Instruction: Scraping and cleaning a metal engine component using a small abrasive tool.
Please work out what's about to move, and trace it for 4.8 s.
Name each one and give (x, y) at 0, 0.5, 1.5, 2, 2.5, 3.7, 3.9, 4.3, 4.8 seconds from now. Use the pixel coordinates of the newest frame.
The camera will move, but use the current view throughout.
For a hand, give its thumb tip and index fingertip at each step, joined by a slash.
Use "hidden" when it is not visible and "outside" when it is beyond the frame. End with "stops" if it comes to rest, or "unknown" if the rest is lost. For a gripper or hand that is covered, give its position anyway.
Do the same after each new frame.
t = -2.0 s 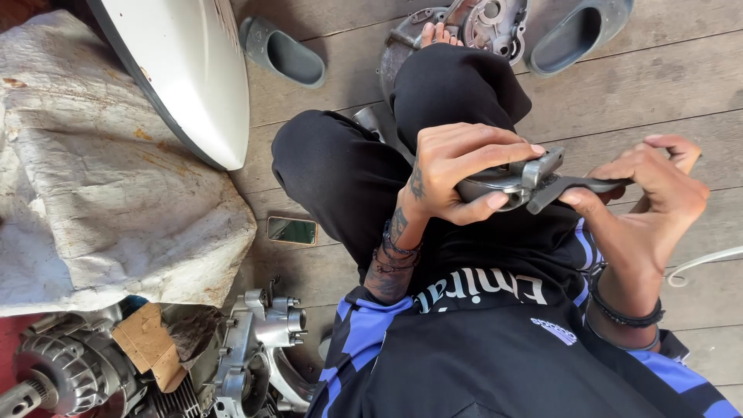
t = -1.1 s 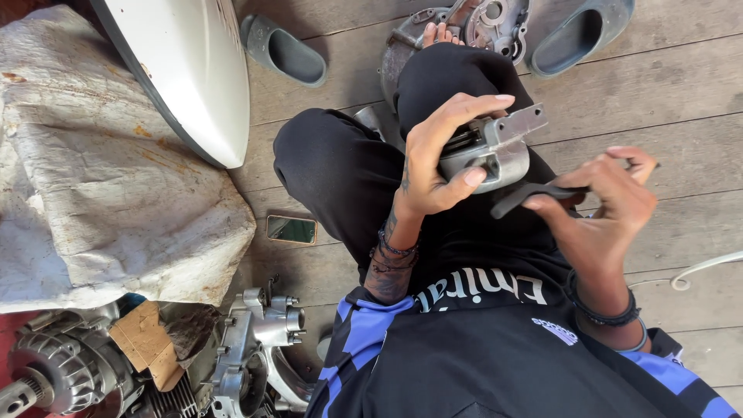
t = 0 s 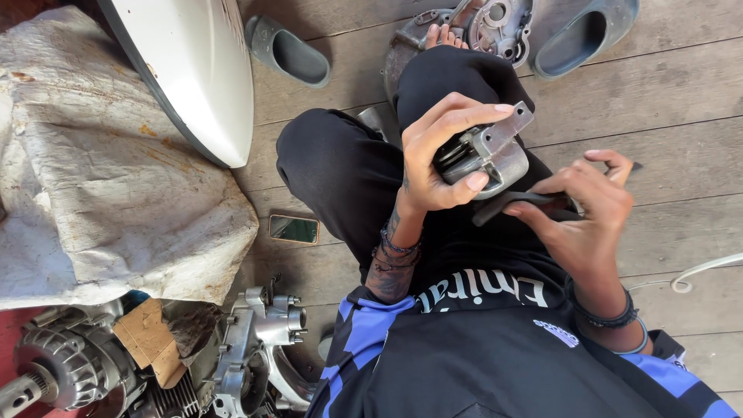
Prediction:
rounded silver metal engine part: (486, 157) (484, 152) (478, 149) (476, 147) (456, 133) (464, 128) (468, 126) (506, 141) (443, 150)
small dark wire brush: (546, 200) (553, 192) (542, 182) (540, 174) (532, 174) (497, 190) (507, 195) (570, 232) (511, 218)
left hand: (485, 170)/(499, 111) (481, 166)/(495, 104) (468, 162)/(488, 96) (459, 156)/(482, 90) (418, 126)/(449, 76) (418, 149)/(420, 65) (388, 162)/(427, 41) (466, 163)/(436, 45) (412, 166)/(488, 114)
right hand: (501, 203)/(534, 203) (515, 197)/(544, 200) (500, 184)/(530, 187) (489, 177)/(516, 179) (491, 175)/(518, 177) (444, 225)/(514, 127) (452, 179)/(509, 117) (509, 208)/(555, 123) (463, 222)/(508, 111)

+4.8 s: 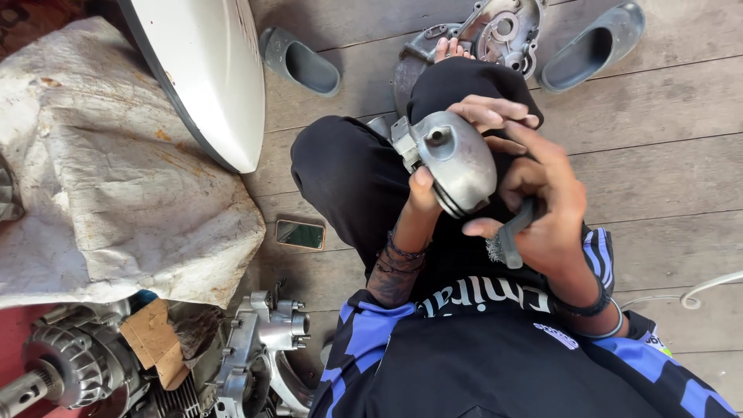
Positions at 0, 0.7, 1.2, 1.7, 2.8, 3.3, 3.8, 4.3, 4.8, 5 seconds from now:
rounded silver metal engine part: (452, 159) (482, 158) (475, 156) (480, 156) (488, 162) (478, 155) (469, 147) stops
small dark wire brush: (517, 226) (545, 196) (541, 197) (546, 193) (551, 193) (538, 197) (518, 208) (510, 215) (510, 212) (513, 208)
left hand: (421, 174)/(495, 126) (510, 190)/(509, 128) (489, 189)/(494, 125) (500, 191)/(501, 126) (516, 204)/(517, 135) (504, 199)/(508, 127) (474, 168)/(488, 104) (461, 163)/(477, 106) (463, 162)/(477, 103) (471, 168)/(480, 106)
right hand: (469, 229)/(515, 123) (547, 212)/(561, 184) (543, 209)/(545, 189) (544, 205)/(550, 183) (554, 205)/(558, 184) (540, 210)/(538, 183) (515, 218)/(523, 193) (506, 226)/(518, 208) (502, 224)/(520, 203) (509, 223)/(532, 205)

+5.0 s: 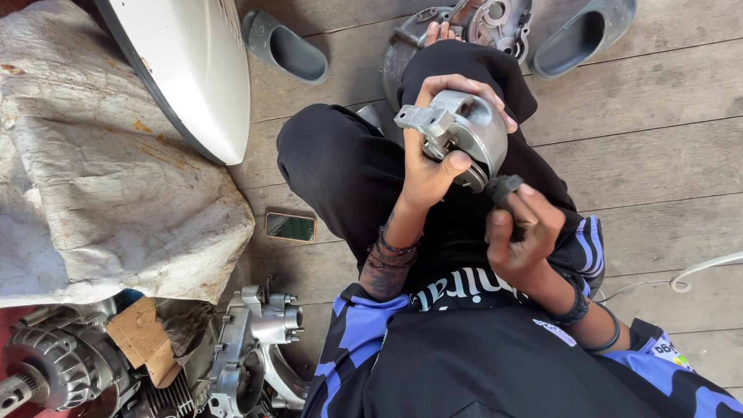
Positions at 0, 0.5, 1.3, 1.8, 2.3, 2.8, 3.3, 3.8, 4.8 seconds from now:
rounded silver metal engine part: (461, 136) (464, 135) (492, 154) (487, 144) (505, 145) (481, 149) (466, 151) stops
small dark wire brush: (506, 199) (511, 195) (544, 174) (522, 191) (542, 180) (592, 157) (536, 168) (530, 172) (532, 156)
left hand: (465, 160)/(473, 94) (470, 164)/(475, 91) (505, 174)/(517, 123) (471, 166)/(499, 107) (515, 166)/(517, 107) (461, 148)/(498, 109) (419, 141)/(487, 108) (407, 139)/(478, 105) (408, 142)/(482, 109)
right hand: (502, 214)/(525, 195) (507, 213)/(526, 196) (559, 186)/(553, 158) (528, 200)/(517, 178) (546, 187)/(549, 163) (590, 175)/(606, 151) (542, 180)/(538, 146) (537, 181)/(530, 151) (537, 159)/(527, 128)

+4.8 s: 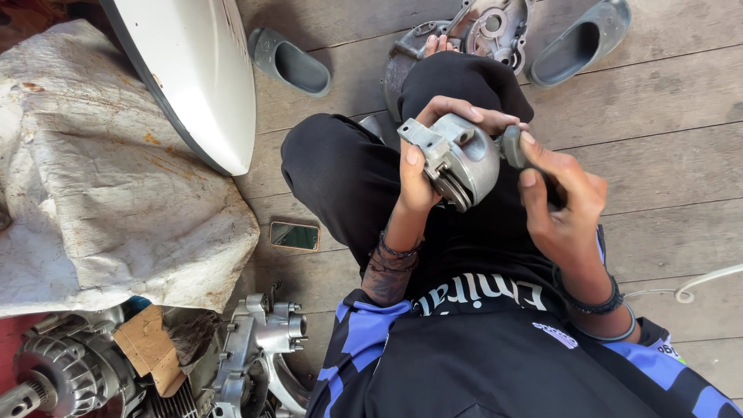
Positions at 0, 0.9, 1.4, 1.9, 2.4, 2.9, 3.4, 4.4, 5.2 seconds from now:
rounded silver metal engine part: (459, 159) (451, 154) (465, 159) (453, 163) (442, 162) (435, 159) stops
small dark wire brush: (527, 163) (500, 208) (519, 195) (525, 169) (502, 196) (488, 210) (474, 219) (488, 192) (461, 216)
left hand: (405, 150)/(477, 118) (401, 149)/(468, 115) (437, 155)/(485, 123) (414, 187)/(470, 122) (381, 149)/(457, 125) (377, 122)/(458, 119) (392, 112)/(447, 79) (389, 107)/(437, 99) (397, 104)/(442, 104)
right hand: (531, 165)/(522, 136) (503, 211)/(491, 195) (527, 200)/(522, 180) (532, 178)/(521, 149) (506, 200)/(490, 179) (498, 208)/(480, 197) (487, 215)/(472, 210) (494, 195)/(489, 176) (481, 210)/(456, 207)

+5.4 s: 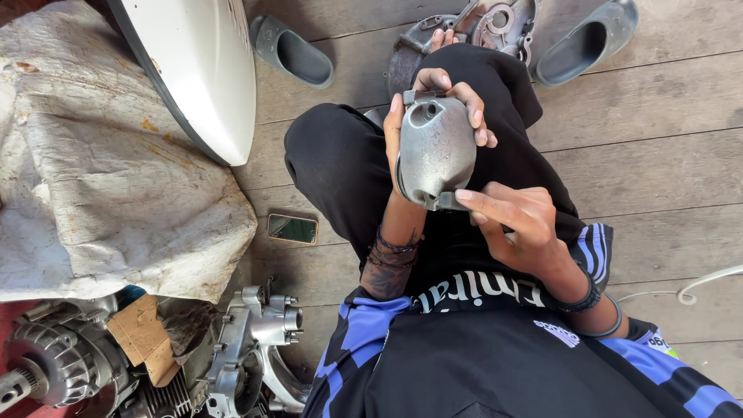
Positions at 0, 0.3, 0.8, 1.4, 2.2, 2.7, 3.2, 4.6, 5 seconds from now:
rounded silver metal engine part: (435, 151) (437, 153) (440, 156) (437, 155) (434, 154) (437, 154) (446, 155) (467, 159) (468, 157)
small dark wire brush: (462, 204) (495, 193) (495, 194) (490, 201) (458, 213) (477, 203) (507, 179) (556, 157) (556, 174)
left hand: (402, 94)/(449, 92) (400, 96)/(448, 92) (402, 102)/(452, 100) (399, 102)/(447, 97) (399, 98)/(448, 90) (402, 104)/(453, 94) (401, 105)/(452, 88) (437, 122)/(479, 98) (434, 118)/(478, 95)
right hand: (481, 199)/(466, 192) (499, 198)/(499, 180) (500, 201)/(500, 181) (493, 208)/(493, 190) (480, 207)/(455, 211) (490, 204)/(477, 197) (514, 183)/(505, 162) (554, 143)/(507, 163) (549, 167)/(503, 185)

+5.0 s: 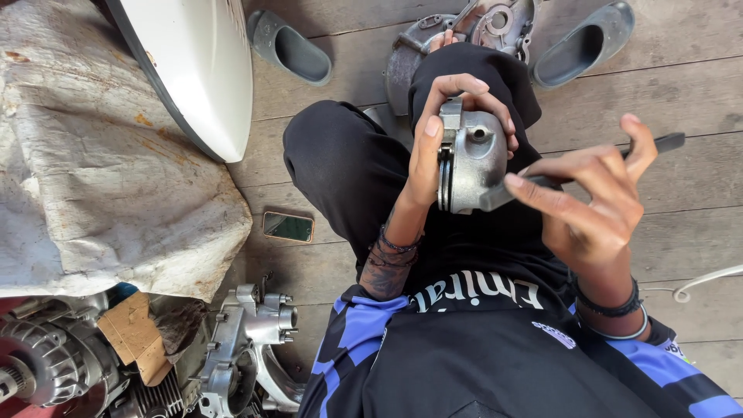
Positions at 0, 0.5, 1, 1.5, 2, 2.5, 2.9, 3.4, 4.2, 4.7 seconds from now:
rounded silver metal engine part: (470, 158) (473, 159) (474, 168) (490, 175) (495, 192) (492, 192) (485, 180) (492, 150) (592, 132) (615, 161)
small dark wire brush: (557, 176) (563, 192) (540, 179) (560, 175) (597, 145) (586, 137) (561, 156) (565, 159) (666, 149) (690, 184)
left hand: (438, 119)/(482, 96) (439, 124)/(482, 94) (444, 138)/(467, 85) (478, 144)/(495, 89) (490, 166)/(508, 101) (485, 165)/(512, 103) (463, 153)/(487, 93) (483, 115)/(481, 64) (579, 92)/(613, 30) (627, 168)/(637, 36)
right hand: (551, 169)/(505, 187) (546, 182)/(505, 198) (547, 179)/(535, 163) (570, 170)/(548, 165) (569, 141)/(538, 154) (573, 132)/(547, 139) (567, 173)/(571, 155) (523, 208)/(547, 119) (600, 200)/(618, 98) (616, 235)/(632, 127)

